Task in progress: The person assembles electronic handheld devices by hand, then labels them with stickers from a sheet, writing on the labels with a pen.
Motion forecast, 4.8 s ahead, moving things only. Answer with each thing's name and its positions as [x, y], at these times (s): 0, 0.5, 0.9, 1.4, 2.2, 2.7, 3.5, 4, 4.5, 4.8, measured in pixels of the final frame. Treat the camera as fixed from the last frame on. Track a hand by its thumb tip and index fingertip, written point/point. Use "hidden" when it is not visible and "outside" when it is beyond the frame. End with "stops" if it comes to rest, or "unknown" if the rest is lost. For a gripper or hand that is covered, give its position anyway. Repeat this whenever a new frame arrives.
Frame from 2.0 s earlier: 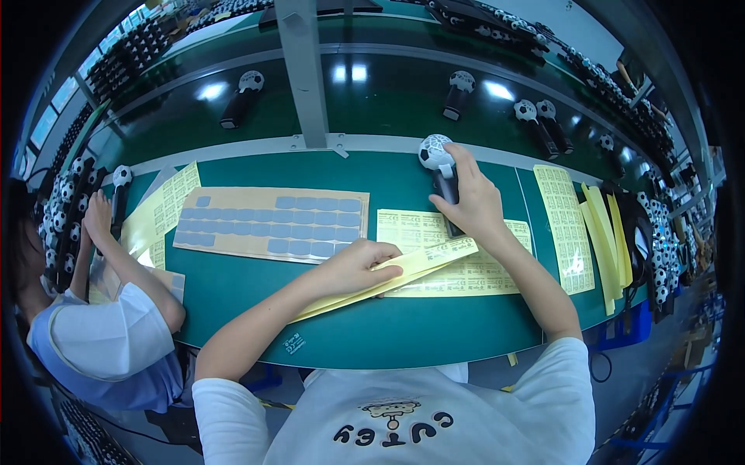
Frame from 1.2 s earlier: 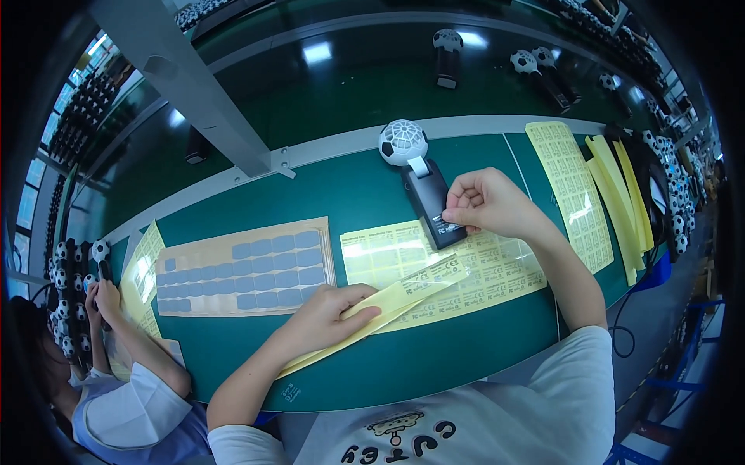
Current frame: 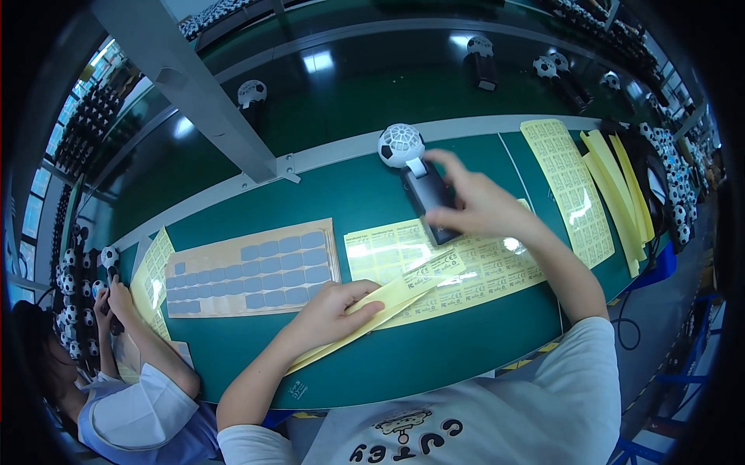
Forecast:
soccer-ball handheld fan with black handle: [417, 184] [446, 74] stops
soccer-ball handheld fan with black handle: [483, 62] [483, 62] [507, 68] [376, 177] stops
left hand: [377, 306]/[379, 299] [382, 297]/[382, 292] [385, 300]/[387, 293] [387, 293]/[389, 287] [386, 300]/[387, 291] stops
right hand: [429, 218]/[428, 169] [438, 63]/[441, 59] [506, 81]/[501, 76] [422, 203]/[416, 196] [439, 261]/[434, 254] [446, 266]/[439, 266] [438, 267]/[431, 262] [439, 265]/[433, 259] [441, 276]/[434, 268] [440, 272]/[433, 266]

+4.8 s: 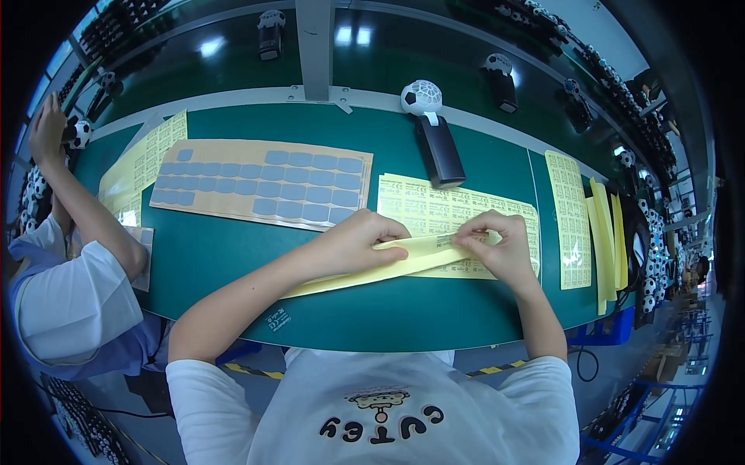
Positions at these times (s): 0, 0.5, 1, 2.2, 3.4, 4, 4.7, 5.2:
soccer-ball handheld fan with black handle: [434, 134] [434, 134] [434, 134] [441, 119] [588, 102] stops
soccer-ball handheld fan with black handle: [501, 81] [501, 81] [501, 81] [501, 81] [490, 98] [436, 137] stops
right hand: [456, 239]/[453, 230] [457, 232]/[460, 233] [452, 160]/[456, 160] [421, 154]/[429, 111] [494, 144]/[494, 131] [480, 209]/[475, 196] [478, 229]/[473, 221] [478, 228]/[472, 223]

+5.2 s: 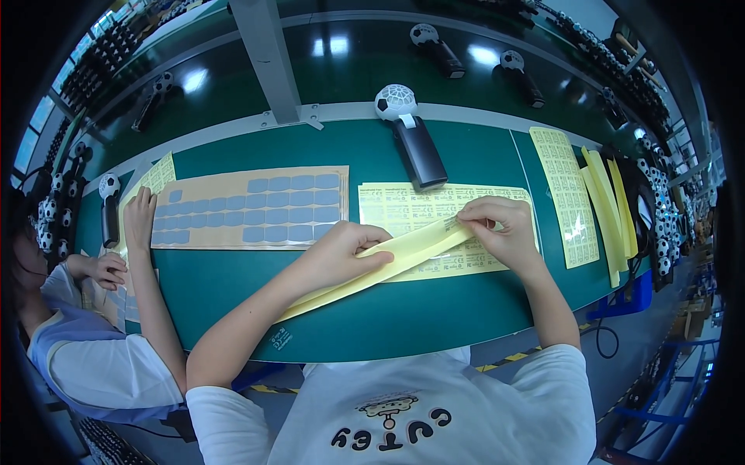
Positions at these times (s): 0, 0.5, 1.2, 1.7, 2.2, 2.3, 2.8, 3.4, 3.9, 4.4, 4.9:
soccer-ball handheld fan with black handle: [411, 136] [411, 136] [411, 136] [411, 136] [411, 136] [411, 136] [402, 119] [438, 62] stops
folded yellow sticker backing strip: [382, 262] [378, 261] [379, 262] [380, 263] [380, 263] [379, 262] [368, 264] [354, 271] [386, 226] [531, 131] [613, 201]
right hand: [467, 221]/[459, 217] [460, 161]/[463, 157] [427, 163]/[434, 163] [427, 166]/[432, 164] [430, 166]/[434, 157] [433, 160]/[440, 146] [399, 146]/[388, 136] [425, 248]/[415, 229] [461, 214]/[470, 210] [561, 177]/[562, 153] [608, 191]/[609, 183]

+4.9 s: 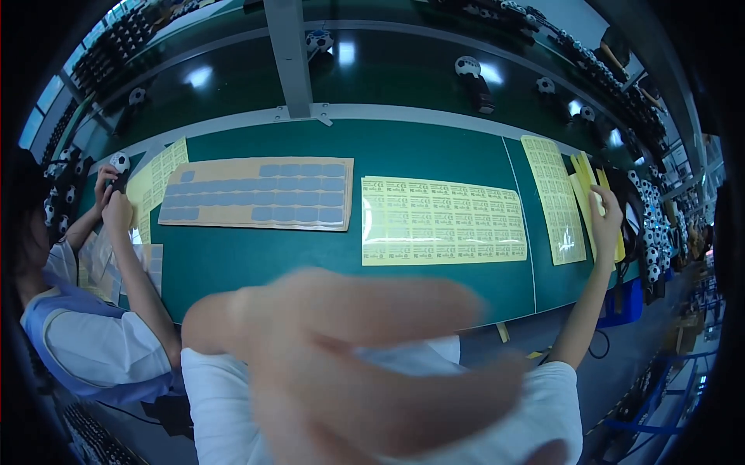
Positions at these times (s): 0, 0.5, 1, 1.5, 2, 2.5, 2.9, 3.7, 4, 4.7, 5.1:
soccer-ball handheld fan with black handle: [314, 51] [314, 51] [314, 51] [314, 51] [314, 51] [314, 51] [314, 51] [458, 69] [408, 91] [373, 151] [355, 151]
left hand: [404, 277]/[459, 267] [394, 208]/[393, 177] [393, 205]/[388, 172] [384, 193]/[386, 174] [376, 185]/[386, 178] [376, 184]/[386, 176] [383, 179]/[387, 172] [391, 180]/[395, 172] [374, 163]/[386, 167] [383, 166]/[377, 162] [383, 164]/[379, 160]
right hand: [594, 195]/[596, 188] [424, 201]/[425, 177] [427, 192]/[422, 178] [425, 190]/[419, 177] [422, 184]/[421, 179] [423, 182]/[424, 182] [437, 161]/[440, 151] [468, 75]/[482, 60] [450, 123]/[461, 89] [405, 180]/[410, 175] [387, 208]/[393, 206]

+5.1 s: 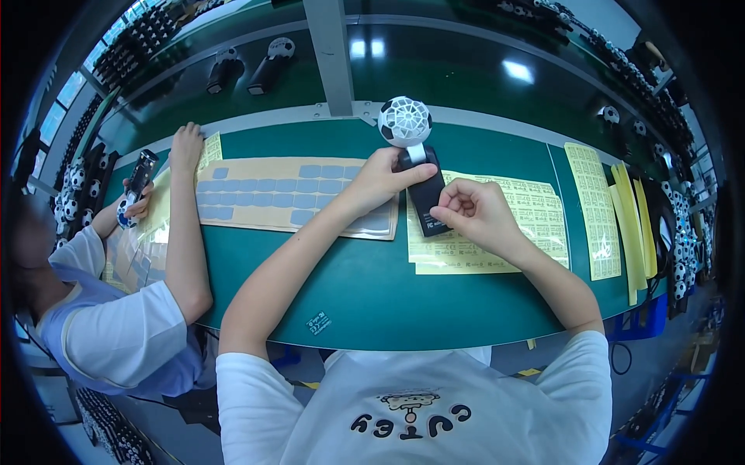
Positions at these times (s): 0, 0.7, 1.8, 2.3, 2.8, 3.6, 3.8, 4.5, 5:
soccer-ball handheld fan with black handle: [417, 165] [411, 167] [470, 74] [535, 85] stops
soccer-ball handheld fan with black handle: [271, 65] [271, 65] [271, 65] [271, 65] [271, 65] [271, 65] [271, 65] [445, 58] [420, 98]
yellow sheet of printed labels: [484, 219] [484, 219] [485, 219] [478, 220] [479, 220] [478, 224] [481, 220] [479, 213] [468, 197]
left hand: [432, 169]/[426, 163] [434, 172]/[426, 164] [423, 185]/[435, 164] [418, 188]/[426, 165] [417, 189]/[425, 168] [418, 184]/[427, 166] [419, 185]/[429, 172] [423, 176]/[434, 173] [406, 136]/[429, 156]
right hand: [436, 216]/[441, 213] [439, 215]/[444, 214] [476, 90]/[488, 77] [444, 182]/[438, 170] [445, 181]/[440, 171] [446, 180]/[446, 178] [450, 174]/[450, 175] [449, 67]/[459, 51] [442, 134]/[460, 73]

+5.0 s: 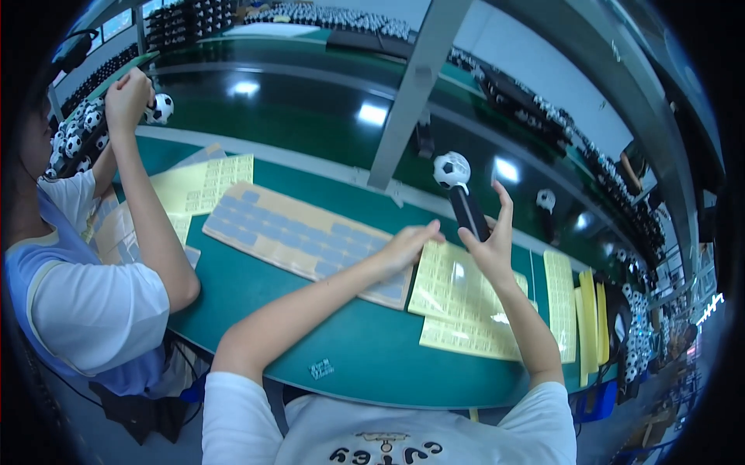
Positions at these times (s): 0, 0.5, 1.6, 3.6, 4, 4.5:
soccer-ball handheld fan with black handle: [462, 198] [444, 250] [449, 250] [521, 179] stops
left hand: [436, 224]/[445, 244] [441, 253]/[440, 242] [440, 251]/[434, 239] [431, 263]/[439, 218] [423, 269]/[445, 230] [427, 267]/[448, 232]
right hand: [463, 230]/[493, 184] [466, 275]/[466, 274] [448, 285]/[450, 285] [454, 239]/[453, 231] [443, 263]/[442, 252] [446, 261]/[447, 255]

